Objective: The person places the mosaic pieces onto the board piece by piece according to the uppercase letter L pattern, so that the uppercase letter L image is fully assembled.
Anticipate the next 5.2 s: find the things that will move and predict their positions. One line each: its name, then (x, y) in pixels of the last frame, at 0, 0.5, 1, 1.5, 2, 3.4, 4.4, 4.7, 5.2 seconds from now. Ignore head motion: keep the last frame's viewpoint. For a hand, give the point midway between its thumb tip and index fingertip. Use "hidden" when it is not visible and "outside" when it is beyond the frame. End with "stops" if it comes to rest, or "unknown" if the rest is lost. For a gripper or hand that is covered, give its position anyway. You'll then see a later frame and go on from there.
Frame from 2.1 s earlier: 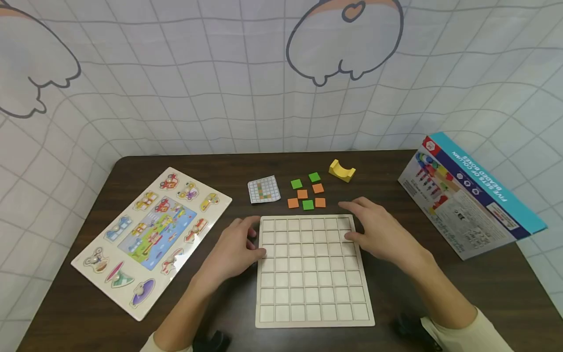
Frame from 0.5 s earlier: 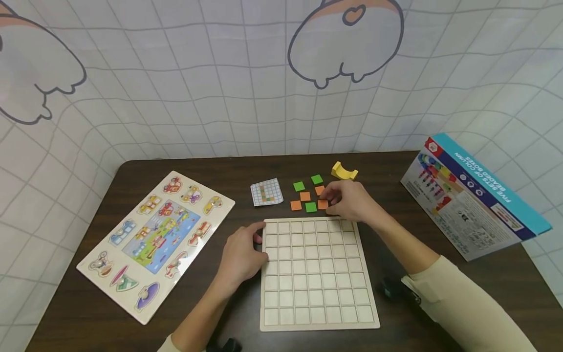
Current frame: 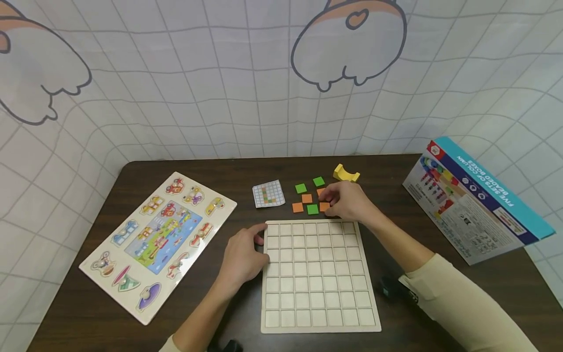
orange square mosaic tile: (325, 206) (325, 207) (324, 206) (324, 206) (324, 206) (306, 226) (299, 239) stops
right hand: (321, 206) (322, 207) (322, 206) (321, 205) (321, 206) (304, 227) (299, 239) stops

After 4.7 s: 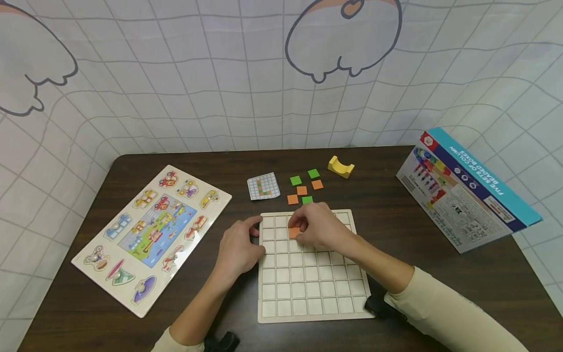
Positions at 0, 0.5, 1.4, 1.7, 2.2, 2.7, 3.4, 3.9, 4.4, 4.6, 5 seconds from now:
right hand: (293, 231) (294, 231) (293, 230) (293, 231) (292, 226) (297, 219) (306, 204) stops

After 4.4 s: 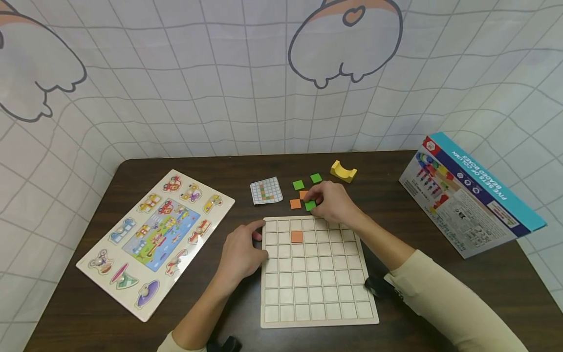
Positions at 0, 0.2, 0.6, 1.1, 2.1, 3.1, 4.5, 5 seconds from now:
green square mosaic tile: (311, 205) (310, 205) (310, 205) (309, 205) (308, 205) (312, 209) (304, 228) (301, 239)
right hand: (308, 205) (308, 206) (307, 206) (307, 205) (306, 205) (310, 210) (302, 229) (300, 238)

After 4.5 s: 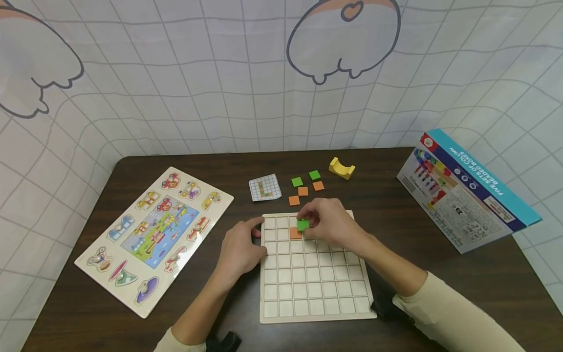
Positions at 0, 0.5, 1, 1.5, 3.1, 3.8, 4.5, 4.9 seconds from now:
green square mosaic tile: (303, 225) (300, 235) (298, 241) (297, 244) stops
right hand: (300, 225) (299, 234) (296, 241) (296, 244) (295, 245) (294, 242) (298, 232) (303, 222)

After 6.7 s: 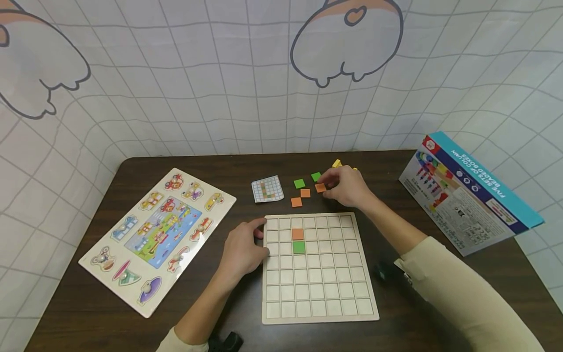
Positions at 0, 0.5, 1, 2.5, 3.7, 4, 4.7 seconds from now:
orange square mosaic tile: (320, 188) (320, 187) (321, 188) (319, 188) (319, 194) (320, 196) (317, 202)
right hand: (320, 189) (318, 188) (316, 189) (313, 189) (315, 195) (315, 197) (313, 202)

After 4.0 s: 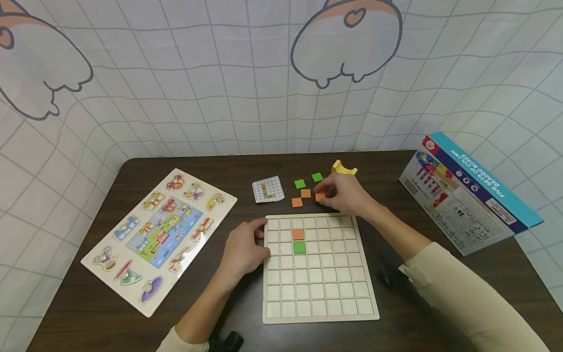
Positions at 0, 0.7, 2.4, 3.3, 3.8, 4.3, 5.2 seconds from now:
orange square mosaic tile: (320, 197) (318, 202) (310, 230) (304, 243) (303, 253) (302, 259) (300, 259)
right hand: (316, 197) (313, 202) (306, 230) (299, 243) (298, 252) (298, 258) (298, 259)

